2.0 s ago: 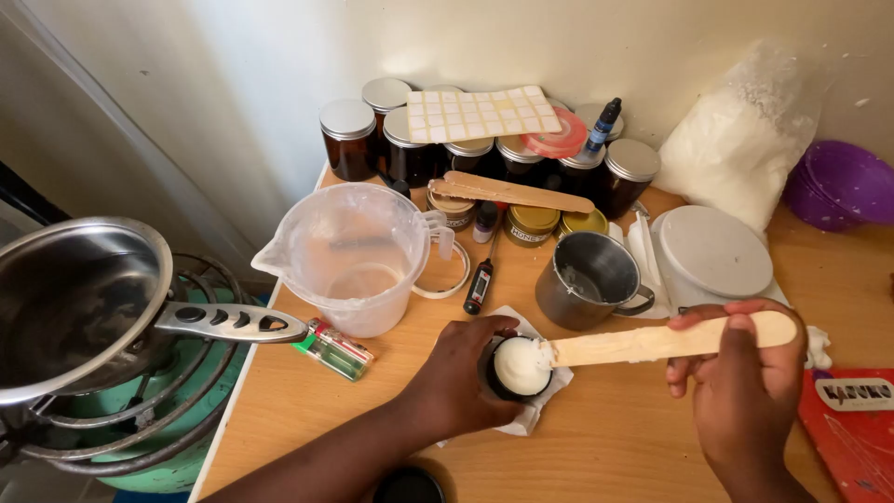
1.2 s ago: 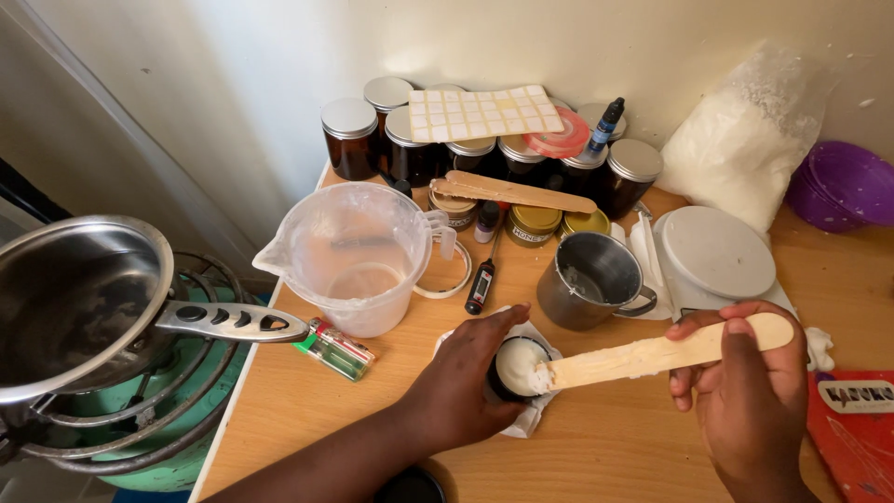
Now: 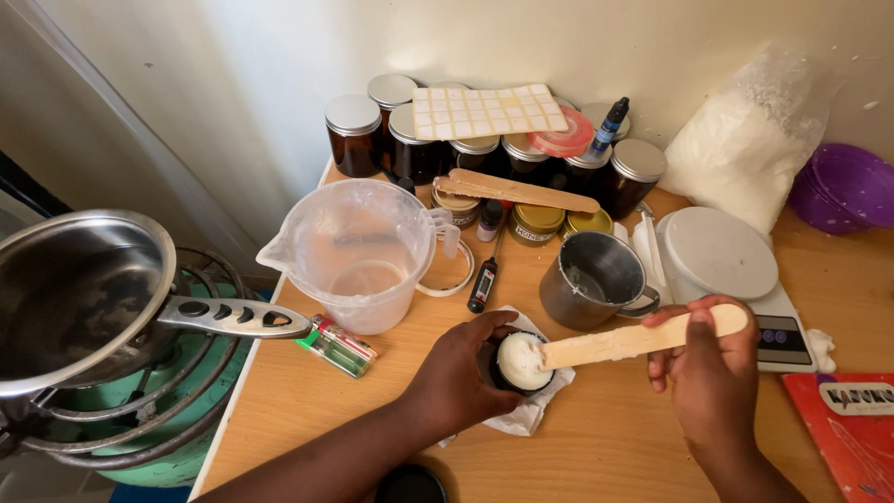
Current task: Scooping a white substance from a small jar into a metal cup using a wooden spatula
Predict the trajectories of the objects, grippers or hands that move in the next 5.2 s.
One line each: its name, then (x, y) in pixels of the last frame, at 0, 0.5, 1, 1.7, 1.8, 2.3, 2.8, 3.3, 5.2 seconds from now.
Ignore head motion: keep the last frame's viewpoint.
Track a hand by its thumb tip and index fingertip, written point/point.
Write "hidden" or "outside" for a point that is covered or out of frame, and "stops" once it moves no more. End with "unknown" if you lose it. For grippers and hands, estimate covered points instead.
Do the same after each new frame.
pale wooden spatula with white residue: (643, 338) (644, 333) (678, 346) (632, 335) (623, 333) (665, 339) (679, 349) (641, 332) (703, 291)
left hand: (522, 404)/(516, 318) (524, 389)/(511, 310) (532, 386)/(514, 316) (522, 389)/(509, 311) (521, 390)/(509, 310) (521, 391)/(506, 309) (525, 387)/(507, 304) (520, 389)/(502, 301) unknown
right hand: (700, 314)/(697, 312) (703, 313)/(701, 308) (738, 334)/(747, 326) (683, 313)/(682, 311) (673, 312)/(669, 312) (731, 319)/(730, 313) (742, 343)/(746, 334) (715, 318)/(701, 309) (778, 301)/(787, 290)

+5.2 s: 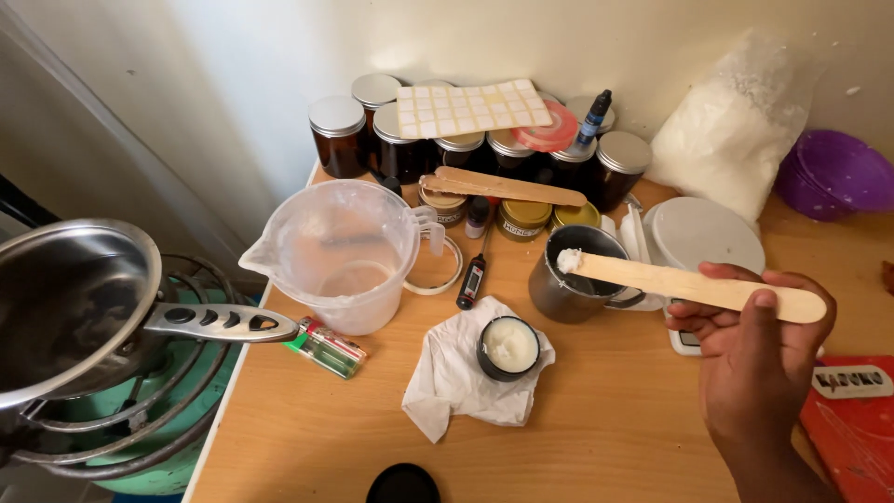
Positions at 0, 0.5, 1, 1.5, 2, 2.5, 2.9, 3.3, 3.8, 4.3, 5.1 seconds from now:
pale wooden spatula with white residue: (693, 286) (684, 296) (654, 292) (636, 306) (687, 321) (619, 352) (631, 357) (621, 356) (644, 345) (624, 339) (651, 340)
right hand: (768, 294)/(776, 283) (732, 304)/(751, 287) (708, 300)/(710, 277) (713, 352)/(697, 326) (782, 307)/(788, 298) (698, 342)/(699, 330) (712, 352)/(715, 339) (703, 346)/(703, 334) (717, 324)/(724, 322) (688, 317)/(692, 315) (731, 321)/(733, 316)

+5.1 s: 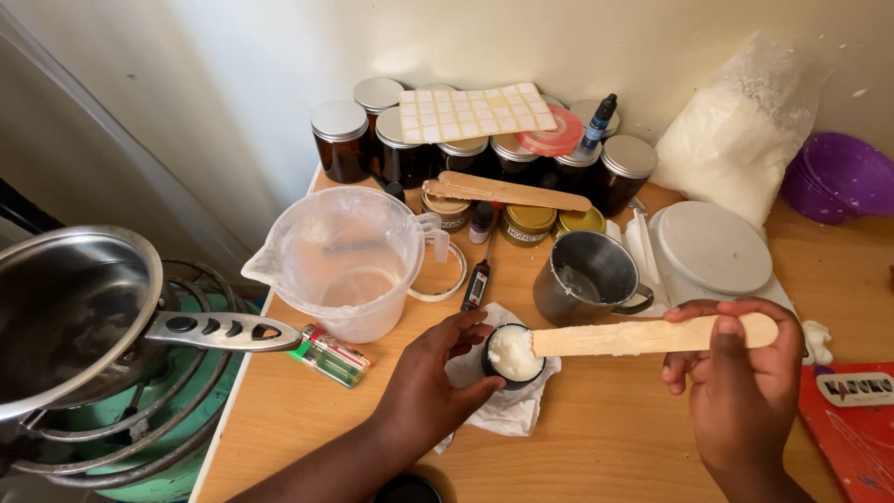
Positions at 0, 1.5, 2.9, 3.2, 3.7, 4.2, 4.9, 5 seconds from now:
pale wooden spatula with white residue: (652, 337) (651, 346) (633, 336) (606, 336) (739, 295) (679, 316) (639, 296) (619, 298)
small dark jar of white substance: (513, 356) (509, 355) (508, 356) (511, 355) (510, 354) (510, 357) (503, 339) (503, 339)
left hand: (501, 385)/(485, 311) (501, 384)/(484, 311) (501, 382)/(485, 313) (502, 381)/(486, 312) (501, 382)/(484, 312) (500, 382)/(485, 313) (563, 359)/(558, 298) (601, 341)/(600, 267)
right hand: (731, 317)/(734, 312) (733, 327)/(735, 323) (700, 311)/(701, 311) (667, 313)/(665, 310) (839, 316)/(837, 303) (734, 344)/(747, 333) (688, 322)/(685, 275) (689, 327)/(637, 271)

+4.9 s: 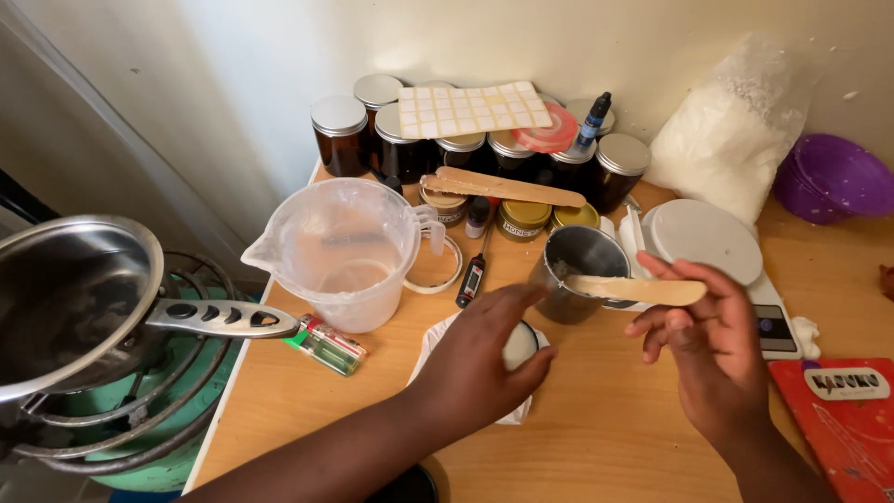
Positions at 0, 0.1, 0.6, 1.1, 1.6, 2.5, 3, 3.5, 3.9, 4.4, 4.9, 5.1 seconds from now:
pale wooden spatula with white residue: (631, 289) (611, 291) (623, 301) (608, 290) (545, 263) (561, 280) (549, 305) (568, 291) (546, 245) (548, 251) (569, 259) (573, 259)
tan wooden spatula: (511, 184) (511, 184) (510, 182) (557, 119) (658, 217) (597, 298) (595, 296) (608, 264) (610, 279) (591, 317) (598, 312) (603, 302)
left hand: (556, 350)/(551, 291) (593, 332)/(593, 260) (622, 328)/(655, 280) (635, 326)/(647, 308) (576, 269)/(576, 268) (565, 340)/(565, 331) (551, 311)/(565, 325) (570, 338)/(585, 343) (535, 309)/(554, 304) (523, 282)/(532, 320) (535, 294)/(543, 340) (532, 289)/(544, 342)
right hand: (677, 314)/(676, 269) (677, 318)/(630, 265) (573, 198)/(573, 180) (619, 178)/(626, 175) (704, 323)/(671, 273) (647, 351)/(635, 360) (647, 338)/(643, 366) (654, 318)/(625, 314) (672, 291)/(661, 336) (641, 321)/(676, 359) (668, 317)/(688, 367) (677, 312)/(699, 361)

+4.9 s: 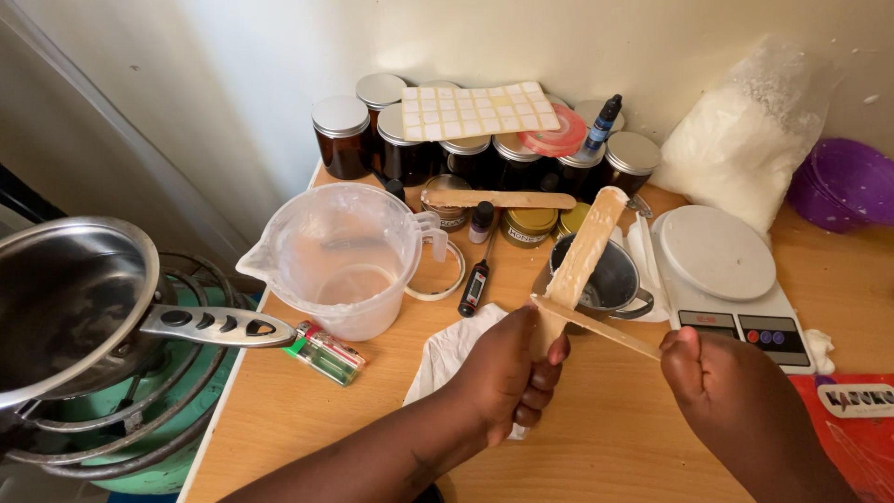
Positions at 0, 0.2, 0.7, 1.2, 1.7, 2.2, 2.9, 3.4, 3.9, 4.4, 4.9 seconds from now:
pale wooden spatula with white residue: (574, 274) (578, 274) (581, 285) (564, 282) (574, 277) (579, 301) (560, 284) (578, 295) (565, 297) (572, 313) (583, 321)
tan wooden spatula: (603, 330) (610, 319) (624, 303) (616, 322) (596, 341) (622, 300) (586, 359) (608, 330) (622, 318) (644, 288) (648, 289)
left hand: (538, 309)/(546, 358) (535, 304)/(547, 360) (535, 311)/(547, 361) (529, 311)/(540, 359) (546, 334)/(542, 362) (546, 355)/(547, 370) (463, 279)/(555, 335) (493, 287)/(577, 370) (537, 318)/(556, 372) (546, 331)/(560, 390) (552, 337)/(567, 399)
right hand: (677, 334)/(697, 387) (686, 330)/(708, 380) (698, 321)/(720, 374) (690, 329)/(720, 399) (675, 344)/(709, 405) (696, 314)/(720, 376) (658, 360)/(699, 412) (685, 340)/(720, 396) (693, 321)/(728, 367) (716, 302)/(735, 359) (715, 302)/(741, 362)

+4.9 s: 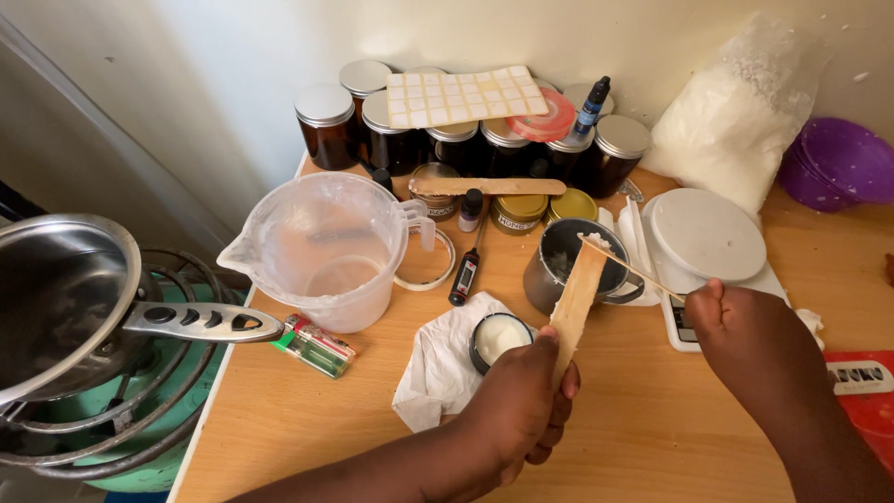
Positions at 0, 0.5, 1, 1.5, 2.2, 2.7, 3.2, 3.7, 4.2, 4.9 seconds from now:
pale wooden spatula with white residue: (574, 307) (570, 307) (567, 302) (564, 298) (561, 290) (558, 291) (553, 284) (558, 285) (553, 287) (560, 311)
tan wooden spatula: (640, 274) (639, 272) (633, 278) (634, 274) (639, 294) (620, 299) (606, 321) (621, 303) (654, 262) (617, 308)
left hand: (544, 324)/(559, 386) (542, 325)/(555, 384) (540, 322)/(553, 376) (536, 314)/(549, 370) (537, 310)/(544, 366) (535, 310)/(540, 360) (529, 330)/(537, 359) (526, 315)/(539, 365) (530, 323)/(547, 367) (570, 344)/(572, 353)
right hand: (707, 285)/(733, 344) (707, 287)/(731, 344) (704, 289)/(726, 344) (708, 287)/(726, 344) (704, 295)/(734, 348) (690, 299)/(722, 347) (679, 319)/(710, 363) (695, 302)/(727, 350) (722, 283)/(732, 340) (689, 310)/(729, 351)

